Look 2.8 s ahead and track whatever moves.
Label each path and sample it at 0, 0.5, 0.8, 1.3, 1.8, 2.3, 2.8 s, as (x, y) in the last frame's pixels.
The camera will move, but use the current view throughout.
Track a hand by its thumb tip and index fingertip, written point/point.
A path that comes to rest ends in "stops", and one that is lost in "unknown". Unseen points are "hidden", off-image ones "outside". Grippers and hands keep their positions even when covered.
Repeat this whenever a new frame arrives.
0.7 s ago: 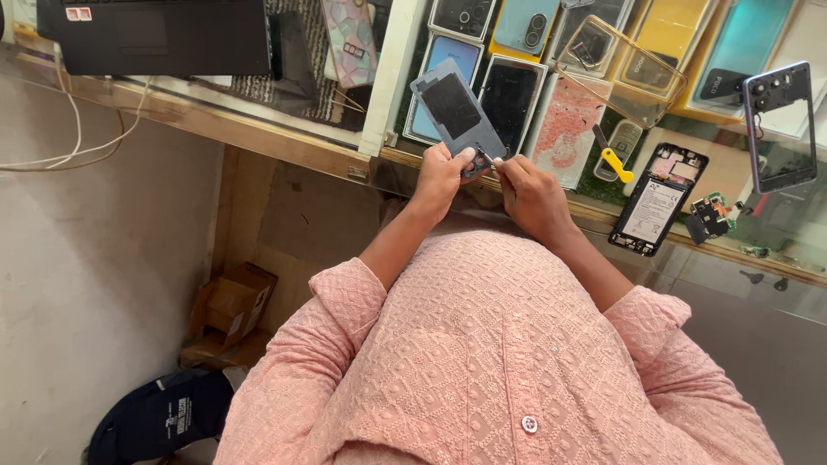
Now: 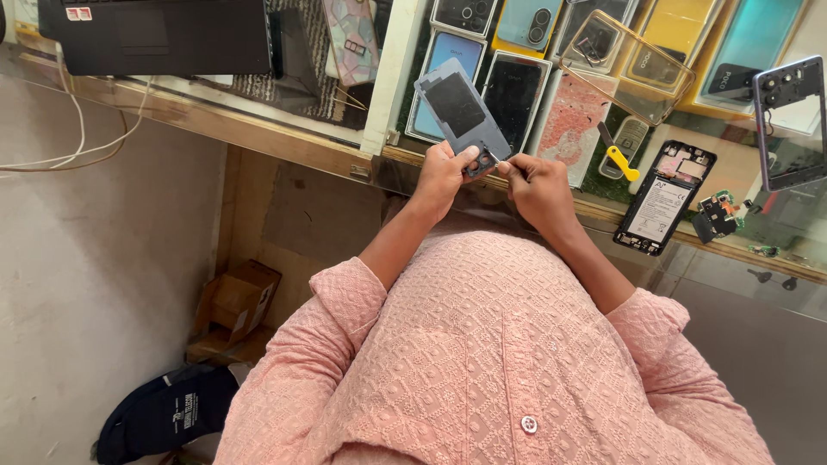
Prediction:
thin black-handled metal tool: (496, 161) (511, 182) (507, 182) (506, 171) (510, 165) (504, 161) (531, 159)
left hand: (479, 144)/(486, 148) (472, 141)/(480, 148) (476, 145)/(478, 153) (474, 136)/(473, 146) (474, 131)/(470, 142) (465, 120)/(476, 140) (473, 127)/(488, 136)
right hand: (503, 163)/(502, 175) (498, 162)/(499, 182) (493, 162)/(495, 185) (500, 165)/(500, 169) (502, 165)/(507, 162) (498, 167)/(504, 167) (521, 151)/(517, 148)

